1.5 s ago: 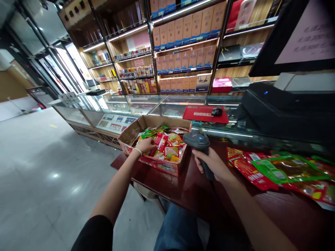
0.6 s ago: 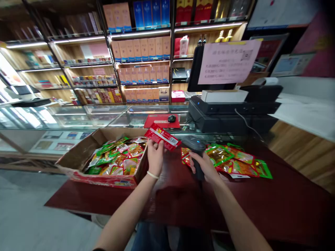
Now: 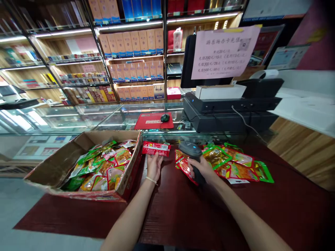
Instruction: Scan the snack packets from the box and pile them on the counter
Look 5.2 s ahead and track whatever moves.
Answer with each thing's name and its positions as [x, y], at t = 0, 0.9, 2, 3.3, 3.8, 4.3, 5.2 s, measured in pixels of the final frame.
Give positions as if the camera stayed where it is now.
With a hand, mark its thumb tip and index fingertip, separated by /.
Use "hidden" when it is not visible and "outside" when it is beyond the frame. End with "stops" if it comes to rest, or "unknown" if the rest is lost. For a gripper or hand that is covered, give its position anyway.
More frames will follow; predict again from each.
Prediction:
black handheld barcode scanner: [193, 155] [209, 151] [157, 149] [159, 156] [171, 146] [230, 127] [212, 126]
red snack packet: [157, 149] [189, 156] [192, 156] stops
red-edged orange snack packet: hidden hidden [122, 157] [123, 141] [122, 138] [190, 144] [196, 155]
left hand: [159, 153]/[154, 150] [176, 161]/[176, 156] [118, 165]/[116, 163] [116, 147]/[113, 141] [117, 143]/[114, 136] [187, 150]/[188, 144] [173, 149]/[175, 146]
right hand: [187, 158]/[192, 167] [203, 152]/[205, 159] [150, 153]/[153, 153] [153, 162]/[159, 161] [164, 151]/[169, 152] [222, 128]/[226, 134] [205, 129]/[206, 131]

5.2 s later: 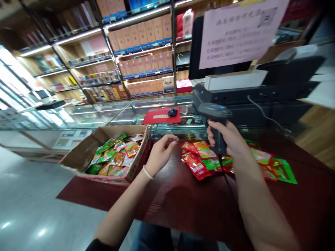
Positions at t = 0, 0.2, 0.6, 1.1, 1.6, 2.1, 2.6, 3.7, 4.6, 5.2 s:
black handheld barcode scanner: [216, 120] [193, 129] [162, 143] [163, 145] [164, 146] [165, 145] [167, 146] [217, 121] [286, 115] [275, 116]
red-edged orange snack packet: [132, 149] [132, 149] [132, 149] [132, 149] [133, 148] [129, 143] [121, 131] [154, 125] [221, 149] [225, 154]
left hand: [176, 143]/[178, 140] [146, 141]/[148, 138] [130, 147]/[129, 144] [135, 152]/[134, 146] [134, 156]/[130, 143] [127, 143]/[123, 141] [118, 134]/[118, 132] [153, 130]/[150, 124] [220, 161]/[223, 154] [202, 152]/[207, 145]
right hand: [208, 123]/[210, 124] [184, 132]/[190, 134] [154, 148]/[162, 150] [156, 151]/[164, 154] [157, 151]/[164, 154] [158, 150]/[165, 153] [159, 151]/[167, 155] [210, 124]/[214, 126] [276, 115]/[270, 121] [260, 116]/[258, 119]

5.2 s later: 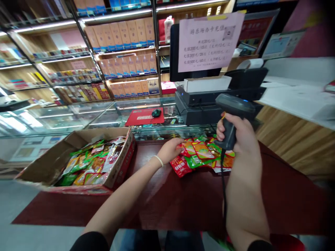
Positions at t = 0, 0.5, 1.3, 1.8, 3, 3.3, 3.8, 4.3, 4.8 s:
black handheld barcode scanner: [233, 114] [171, 125] [139, 149] [144, 148] [160, 135] [180, 124] [233, 114] [236, 113] [186, 122]
white and brown snack packet: hidden hidden [114, 151] [110, 150] [132, 134] [139, 135] [185, 143] [198, 150] [181, 151]
left hand: [182, 149]/[187, 143] [115, 141]/[117, 137] [116, 157]/[110, 159] [107, 157]/[105, 157] [129, 136]/[131, 135] [136, 136]/[141, 134] [182, 148]/[188, 145] [185, 149]/[189, 149] [131, 131]/[134, 129]
right hand: [223, 115]/[223, 117] [164, 130]/[169, 132] [133, 155]/[141, 158] [137, 153]/[143, 155] [153, 140]/[160, 141] [174, 127]/[180, 130] [225, 116]/[222, 115] [228, 115]/[224, 116] [176, 127]/[179, 128]

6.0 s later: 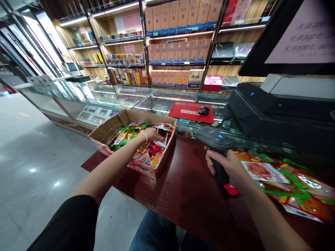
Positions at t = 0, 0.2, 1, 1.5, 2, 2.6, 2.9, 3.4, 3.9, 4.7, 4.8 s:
black handheld barcode scanner: [216, 147] [219, 147] [233, 143] [252, 142] [255, 142] outside outside outside [243, 144] [210, 150] [214, 150]
white and brown snack packet: [162, 135] [161, 134] [161, 123] [196, 126] [196, 127] [253, 151] [287, 177] [279, 176] stops
left hand: [162, 140]/[155, 138] [159, 137]/[155, 135] [158, 127]/[157, 126] [187, 126]/[184, 128] [187, 128]/[185, 129] [229, 146]/[230, 145] [265, 176]/[262, 171] [240, 149]/[239, 148] [168, 132]/[165, 133] [152, 148]/[160, 141] [152, 145]/[160, 142]
right hand: [206, 151]/[206, 152] [209, 150]/[208, 151] [221, 148]/[223, 153] [244, 147]/[245, 151] [246, 145]/[250, 151] outside outside outside [231, 148]/[235, 154] [201, 154]/[208, 164] [204, 154]/[211, 164]

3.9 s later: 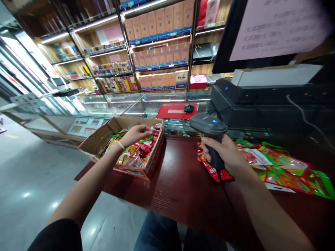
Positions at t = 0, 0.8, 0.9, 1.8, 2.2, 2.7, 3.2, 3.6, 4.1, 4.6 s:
black handheld barcode scanner: [210, 134] [188, 143] [191, 142] [213, 136] [228, 129] [228, 129] [221, 133] [253, 125] outside outside
red snack packet: [147, 142] [146, 146] [146, 146] [163, 135] [175, 128] [180, 130] [181, 127] [189, 129] [250, 145] [244, 159]
left hand: [153, 133]/[151, 134] [143, 150]/[150, 143] [142, 148]/[149, 143] unknown
right hand: [201, 138]/[207, 143] [181, 148]/[188, 156] [183, 148]/[190, 155] [202, 141]/[209, 149] [217, 133]/[221, 140] [218, 132]/[224, 136] [212, 138]/[218, 140] [243, 129]/[248, 134] outside [323, 124]/[315, 126]

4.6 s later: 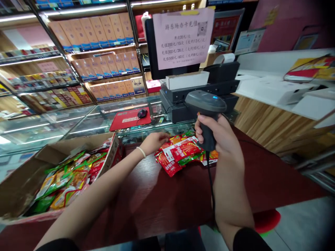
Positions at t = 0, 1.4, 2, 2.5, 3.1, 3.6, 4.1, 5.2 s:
black handheld barcode scanner: [206, 111] [130, 153] [133, 150] [146, 139] [162, 135] [161, 137] [193, 118] [189, 119]
green snack packet: hidden [85, 163] [55, 158] [77, 161] [124, 162] [126, 154] hidden [177, 140]
left hand: [169, 140]/[172, 139] [93, 169]/[99, 156] [61, 143]/[66, 144] [95, 132]/[97, 133] [140, 145]/[140, 144] [141, 141]/[141, 140] unknown
right hand: [197, 116]/[199, 118] [122, 163]/[133, 168] [124, 158]/[135, 163] [138, 148]/[147, 153] [154, 144]/[165, 149] [154, 146]/[164, 148] [185, 123]/[188, 126] [179, 124]/[182, 127]

